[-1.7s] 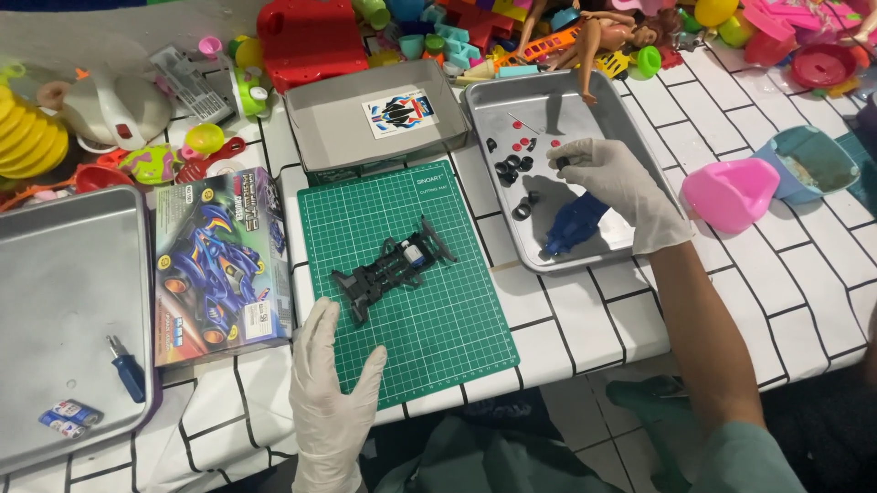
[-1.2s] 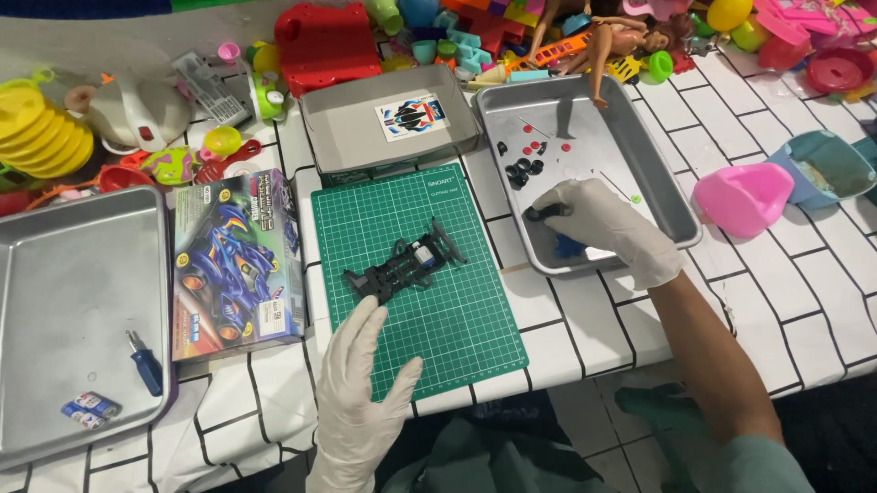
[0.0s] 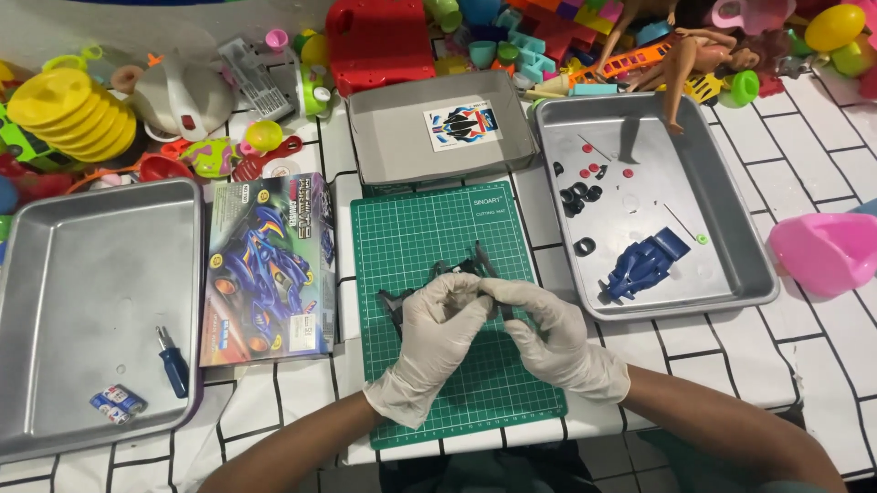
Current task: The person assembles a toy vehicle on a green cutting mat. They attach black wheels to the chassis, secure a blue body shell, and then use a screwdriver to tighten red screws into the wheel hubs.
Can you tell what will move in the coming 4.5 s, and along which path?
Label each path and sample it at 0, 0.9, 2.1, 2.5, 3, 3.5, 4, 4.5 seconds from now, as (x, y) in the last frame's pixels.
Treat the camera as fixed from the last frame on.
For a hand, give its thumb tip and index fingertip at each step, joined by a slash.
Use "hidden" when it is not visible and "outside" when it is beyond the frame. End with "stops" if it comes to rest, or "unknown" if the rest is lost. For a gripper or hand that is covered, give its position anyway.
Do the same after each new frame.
black toy wheel: (485, 293) (481, 311) (468, 319) (473, 328) (490, 329) (570, 293) (661, 214) (629, 218)
left hand: (499, 300)/(493, 287) (477, 314)/(476, 297) (475, 338)/(461, 319) (478, 345)/(464, 318) (483, 345)/(464, 300) (472, 344)/(472, 313) stops
right hand: (500, 314)/(495, 286) (493, 322)/(492, 294) (474, 335)/(476, 306) (502, 356)/(497, 322) (482, 344)/(489, 318) (558, 291)/(547, 274) (653, 221)/(631, 198) (623, 214)/(601, 207)

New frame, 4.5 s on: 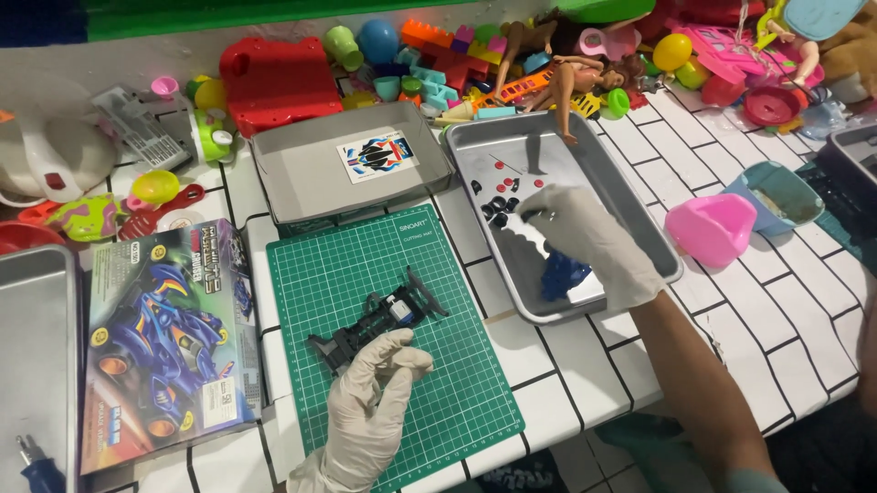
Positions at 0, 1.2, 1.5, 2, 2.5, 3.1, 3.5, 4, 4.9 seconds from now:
black toy wheel: (540, 216) (547, 236) stops
black toy wheel: (497, 218) (463, 258) (420, 346) (420, 342) (418, 344) (417, 347) (418, 351) (419, 351) (548, 200)
left hand: (406, 369)/(408, 335) (416, 364)/(416, 339) (414, 359)/(406, 326) (412, 352)/(407, 329) (410, 357)/(404, 333) (415, 362)/(407, 336) (415, 366)/(402, 348) (416, 365)/(407, 347) (390, 383)/(401, 331)
right hand: (536, 216)/(516, 213) (464, 274)/(470, 262) (412, 369)/(409, 338) (420, 356)/(418, 322) (416, 354)/(413, 326) (424, 365)/(419, 330) (424, 363)/(412, 334) (422, 364)/(414, 333) (532, 201)/(540, 190)

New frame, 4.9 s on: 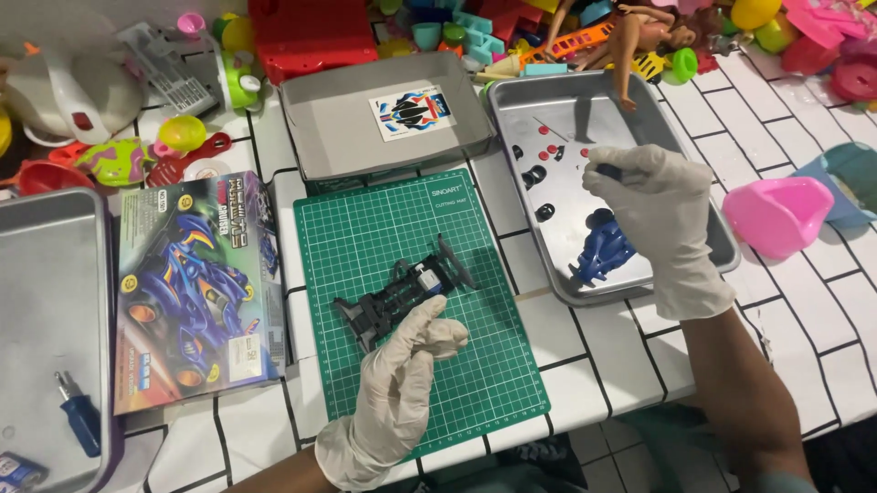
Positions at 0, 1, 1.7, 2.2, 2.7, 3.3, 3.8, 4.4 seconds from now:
black toy wheel: (608, 171) (560, 211) (562, 202) stops
black toy wheel: (544, 212) (544, 212) (533, 177) (444, 325) (443, 325) (444, 325) (447, 335) (486, 305)
left hand: (425, 357)/(438, 303) (427, 358)/(438, 303) (428, 356)/(441, 302) (445, 344)/(437, 306) (457, 342)/(442, 308) (453, 343)/(433, 312) (457, 347)/(442, 324) (437, 347)/(419, 281)
right hand: (588, 171)/(599, 159) (562, 227)/(538, 197) (546, 182)/(537, 175) (446, 338)/(447, 316) (450, 329)/(451, 309) (456, 335)/(445, 309) (462, 334)/(446, 321) (482, 311)/(493, 300)

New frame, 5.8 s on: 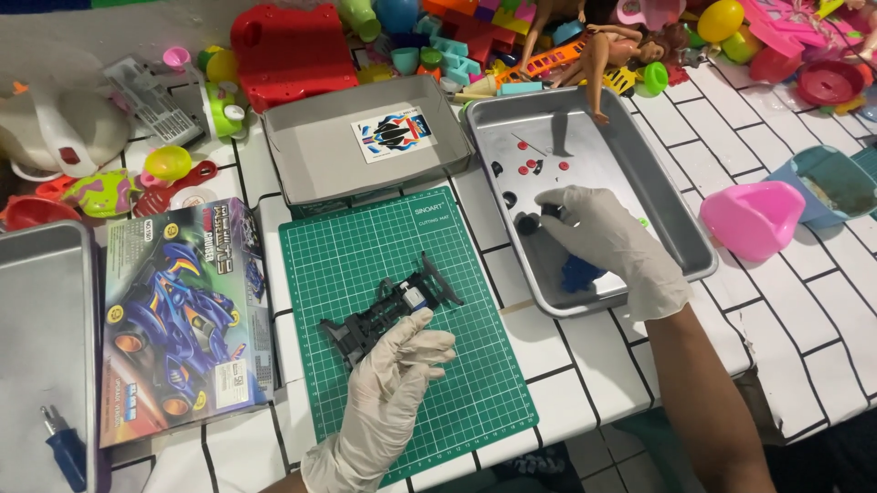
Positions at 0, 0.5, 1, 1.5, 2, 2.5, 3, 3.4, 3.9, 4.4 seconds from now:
black toy wheel: (551, 211) (562, 185) (563, 189) (552, 177) (541, 166) (531, 156) stops
black toy wheel: (510, 199) (510, 199) (510, 199) (512, 172) (497, 162) (431, 352) (434, 342) stops
left hand: (428, 361)/(425, 311) (428, 360)/(427, 312) (422, 360)/(424, 312) (420, 363)/(424, 315) (422, 358)/(435, 329) (421, 357)/(414, 341) (428, 356)/(413, 341) (432, 357)/(413, 330) stops
right hand: (548, 220)/(538, 202) (549, 191)/(551, 166) (574, 203)/(548, 165) (515, 181)/(508, 165) (492, 177)/(482, 161) (438, 361)/(427, 329) (433, 351)/(421, 318) (435, 357)/(426, 322) (437, 359)/(437, 325) (434, 362)/(436, 322)

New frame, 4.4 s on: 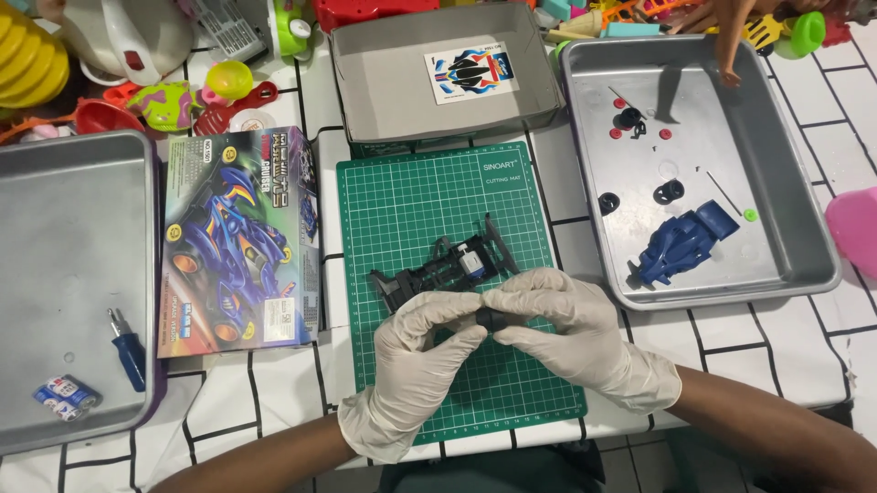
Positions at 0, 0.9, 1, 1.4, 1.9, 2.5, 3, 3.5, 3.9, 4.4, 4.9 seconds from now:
black toy wheel: (491, 319) (488, 323) (488, 323) (560, 274) (761, 147) (746, 158) (700, 186) (700, 186) (700, 186) (696, 155) (478, 323)
thin metal axle: (724, 193) (724, 193) (724, 193) (724, 193) hidden hidden hidden hidden (716, 168) hidden hidden
left hand: (488, 329)/(477, 303) (488, 338)/(476, 308) (489, 338)/(479, 309) (465, 358)/(456, 284) (473, 364)/(482, 307) (475, 357)/(485, 305) (542, 461)/(560, 409) (539, 441)/(554, 400) (546, 452)/(554, 408) (533, 373)/(524, 346) (488, 325)/(468, 359)
right hand: (493, 340)/(503, 300) (493, 339)/(487, 303) (494, 341)/(486, 304) (546, 293)/(570, 257) (724, 145)/(736, 134) (744, 176)/(724, 150) (732, 193)/(720, 179) (743, 198)/(753, 216) (746, 169)/(710, 171) (698, 166)/(699, 122) (491, 333)/(483, 316)

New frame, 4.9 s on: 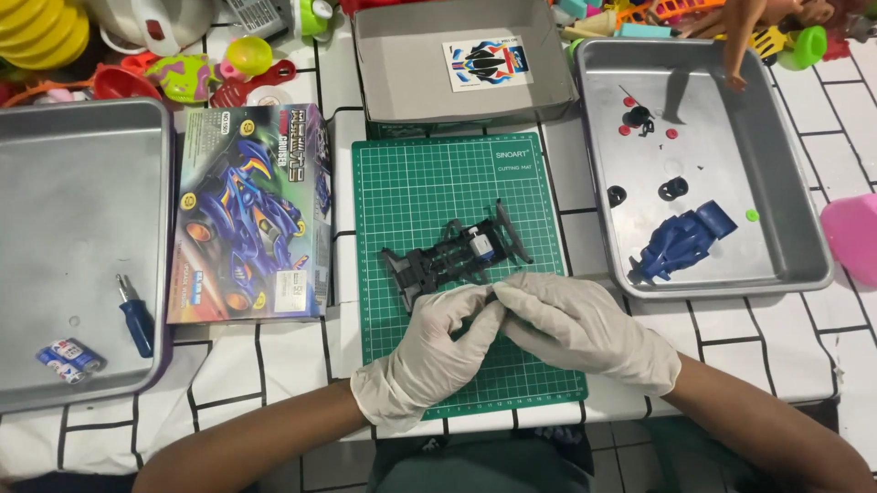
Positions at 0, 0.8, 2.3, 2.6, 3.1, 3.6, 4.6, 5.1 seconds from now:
black toy wheel: (492, 299) (495, 289) (500, 305) (503, 310) (507, 317) (486, 297) (523, 306) (519, 298)
thin metal axle: hidden hidden (511, 310) (512, 317) (518, 321) (500, 256) (511, 275) (508, 266)
left hand: (503, 300)/(481, 333) (498, 300)/(511, 274) (506, 319)/(504, 283) (511, 319)/(511, 289) (517, 335)/(507, 296) (509, 308)/(481, 286) (488, 289)/(454, 225) (489, 285)/(451, 226)
right hand: (503, 311)/(500, 290) (536, 290)/(511, 282) (531, 304)/(521, 286) (534, 308)/(516, 296) (556, 313)/(527, 308) (552, 307)/(567, 246) (532, 318)/(523, 306) (530, 307)/(516, 292)

